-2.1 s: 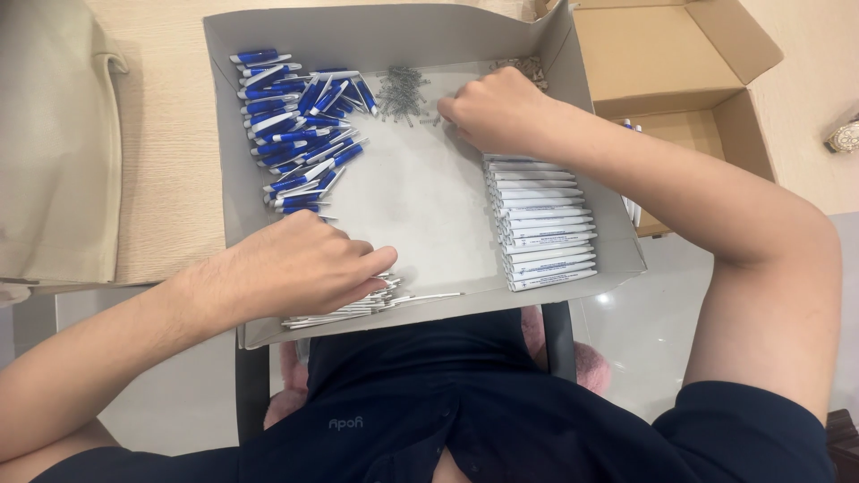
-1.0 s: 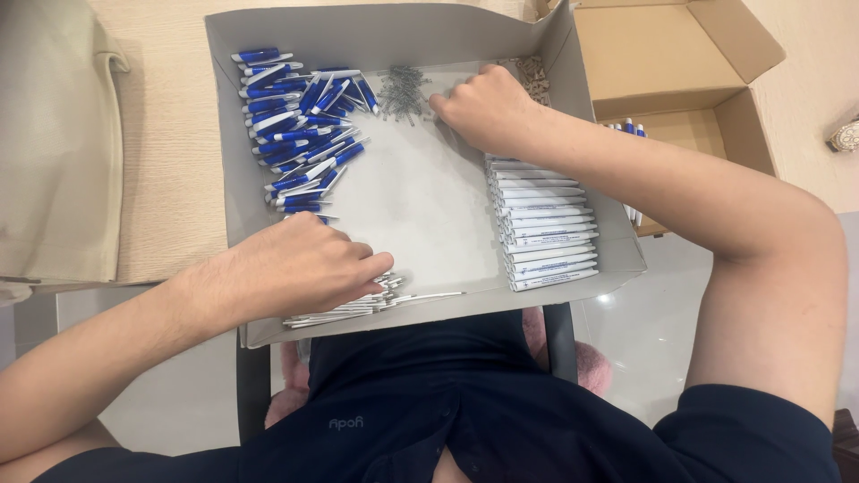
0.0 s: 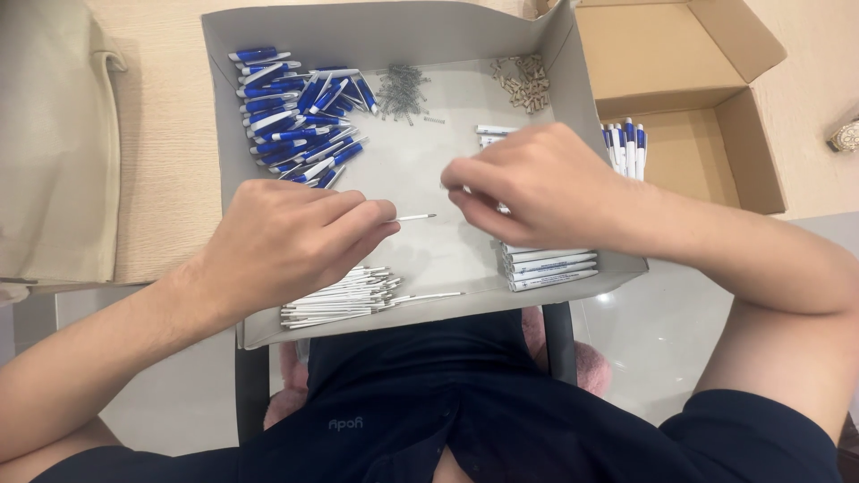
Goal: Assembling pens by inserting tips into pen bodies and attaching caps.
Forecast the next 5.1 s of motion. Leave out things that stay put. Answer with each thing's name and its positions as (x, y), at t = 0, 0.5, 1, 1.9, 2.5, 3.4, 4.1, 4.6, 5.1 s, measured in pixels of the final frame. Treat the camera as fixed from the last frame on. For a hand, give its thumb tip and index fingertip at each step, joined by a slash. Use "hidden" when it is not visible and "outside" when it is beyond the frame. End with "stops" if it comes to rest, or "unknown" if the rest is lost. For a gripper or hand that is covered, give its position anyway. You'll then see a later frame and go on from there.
thin white ink refill: (400, 219) (407, 223) (416, 232) (403, 242) (404, 231) (402, 222) hidden hidden hidden
small metal spring: hidden (445, 221) (436, 228) (418, 239) (418, 229) (416, 220) hidden hidden hidden
white printed pen barrel: (510, 130) (510, 130) (510, 130) (491, 129) (490, 130) (475, 218) (460, 233) (438, 236) (428, 242)
left hand: (393, 219)/(363, 225) (400, 223)/(370, 225) (410, 234)/(382, 233) (387, 232)/(360, 252) (393, 222)/(370, 233) (390, 212)/(369, 225) (423, 237)/(412, 224) (411, 219)/(392, 237) (419, 241)/(380, 242)
right hand: (460, 189)/(464, 190) (457, 225)/(477, 226) (451, 234)/(477, 233) (500, 123)/(510, 121) (516, 118)/(516, 122) (465, 221)/(457, 208) (451, 238)/(453, 222) (463, 162)/(459, 156) (525, 72)/(532, 87)

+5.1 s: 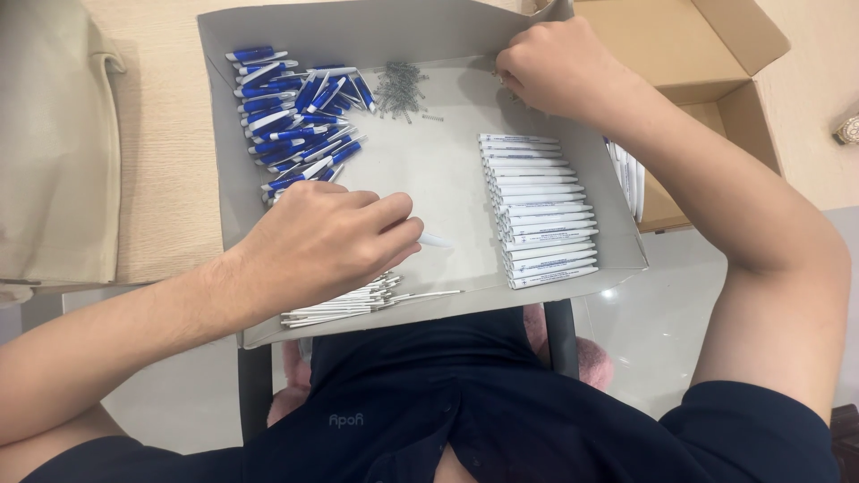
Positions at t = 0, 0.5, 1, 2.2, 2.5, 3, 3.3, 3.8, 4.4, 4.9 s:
white printed pen barrel: (424, 239) hidden hidden (436, 241) (442, 241) hidden hidden hidden (447, 241) (449, 244)
blue pen cap with white clip: hidden hidden hidden hidden hidden hidden hidden hidden (327, 219) (359, 221)
left hand: (417, 238)/(377, 239) (419, 234)/(381, 241) (384, 212)/(389, 246) (439, 250)/(407, 236) (446, 249)/(432, 233) (448, 250)/(410, 237) (396, 220)/(359, 210) (303, 206)/(312, 204) (297, 213)/(305, 213) (333, 221)/(343, 208)
right hand: (523, 67)/(531, 81) (528, 69)/(529, 79) (537, 69)/(531, 87) (468, 199)/(463, 203) (463, 240)/(454, 241) (471, 232)/(444, 238) (471, 229)/(435, 227) (459, 237)/(450, 242) (453, 242)/(447, 239) (454, 246)/(450, 243)

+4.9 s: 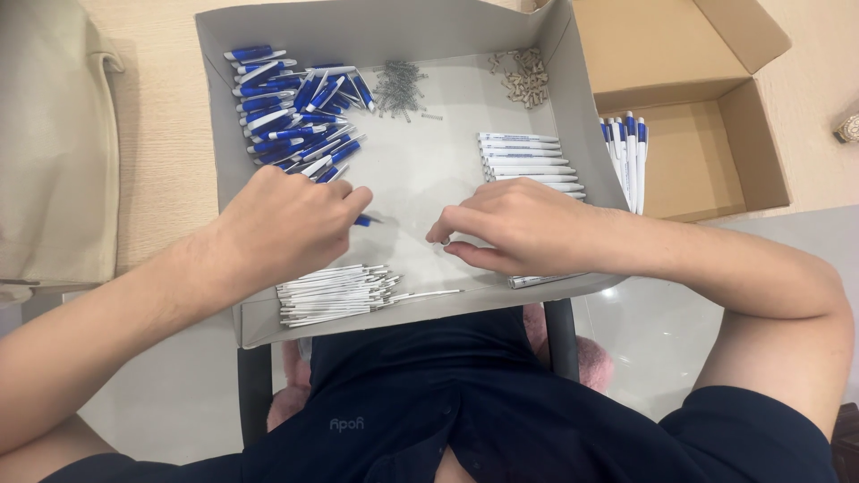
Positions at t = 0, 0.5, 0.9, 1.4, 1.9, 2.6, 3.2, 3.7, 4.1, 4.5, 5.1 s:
white printed pen barrel: (447, 243) (461, 231) (474, 220) (462, 229) (470, 236) (478, 259) (476, 277) (478, 268) (480, 268) (483, 270) (487, 272)
blue pen cap with white clip: (357, 220) (408, 216) (418, 226) (427, 230) (431, 243) (412, 270) (393, 297) (381, 290) (386, 294) stops
left hand: (331, 220)/(341, 207) (389, 215)/(386, 208) (402, 224)/(394, 213) (404, 220)/(408, 209) (410, 238)/(410, 230) (421, 261)/(431, 253) (397, 307)/(406, 282) (404, 298)/(395, 281) (409, 299)/(397, 284) stops
right hand: (452, 245)/(448, 241) (472, 205)/(428, 201) (458, 217)/(440, 207) (447, 241)/(433, 215) (445, 255)/(438, 218) (443, 283)/(449, 241) (543, 266)/(538, 258) (534, 257)/(526, 246) (541, 254)/(526, 249) (541, 248)/(533, 263) (543, 247)/(545, 284)

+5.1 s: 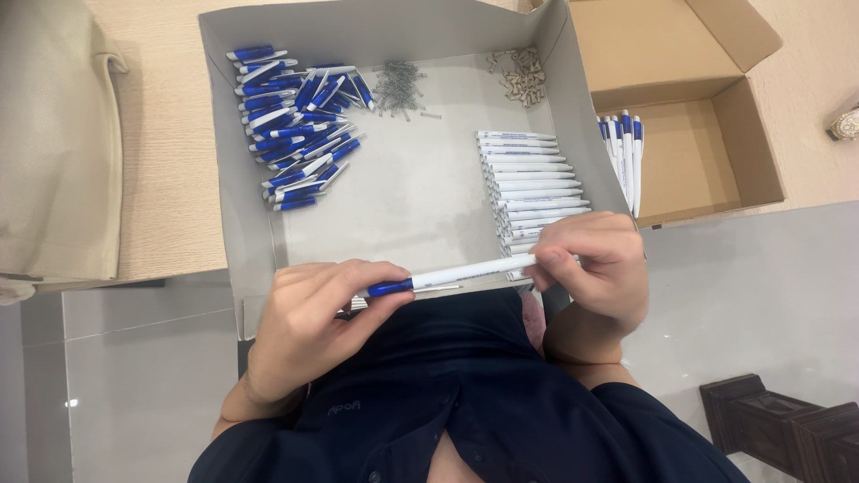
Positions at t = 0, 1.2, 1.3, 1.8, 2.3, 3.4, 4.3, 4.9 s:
white printed pen barrel: (486, 267) (475, 261) (476, 262) (482, 265) (488, 272) (470, 260) (473, 261) (477, 264)
left hand: (410, 292)/(399, 277) (403, 290)/(400, 274) (404, 291)/(402, 273) (407, 296)/(408, 280) (407, 297)/(410, 282) (396, 283)/(397, 278) (405, 291)/(402, 277) (408, 294)/(406, 277)
right hand: (541, 242)/(543, 280) (521, 247)/(515, 244) (523, 248)/(515, 247) (532, 240)/(528, 268) (539, 238)/(550, 288) (517, 245)/(516, 242) (520, 247)/(513, 244) (523, 247)/(518, 267)

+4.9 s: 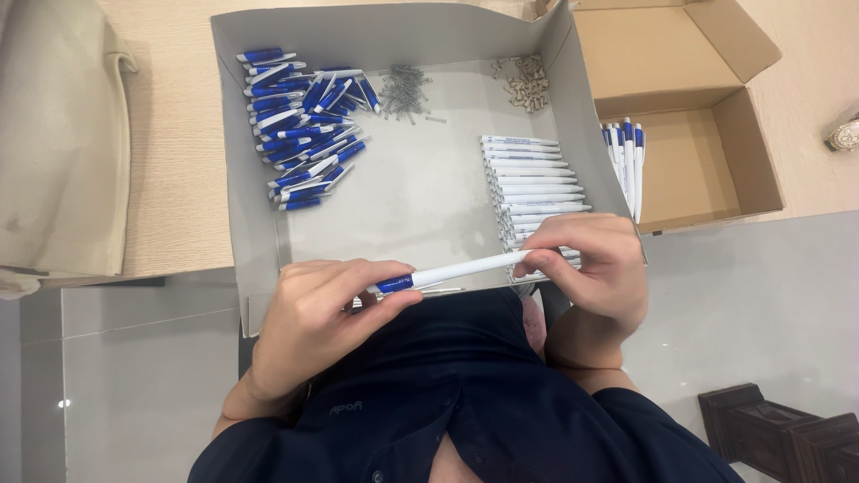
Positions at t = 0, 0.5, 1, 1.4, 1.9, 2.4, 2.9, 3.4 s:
left hand: (412, 293)/(410, 275) (412, 295)/(414, 276) (413, 294)/(415, 275) (410, 291)/(415, 269) (412, 290)/(417, 262) (404, 285)/(409, 255) stops
right hand: (526, 248)/(521, 268) (532, 244)/(540, 287) (537, 243)/(554, 294) (524, 249)/(518, 260) (514, 246)/(517, 240) (513, 250)/(521, 247) (508, 253)/(517, 251) (512, 257)/(517, 253)

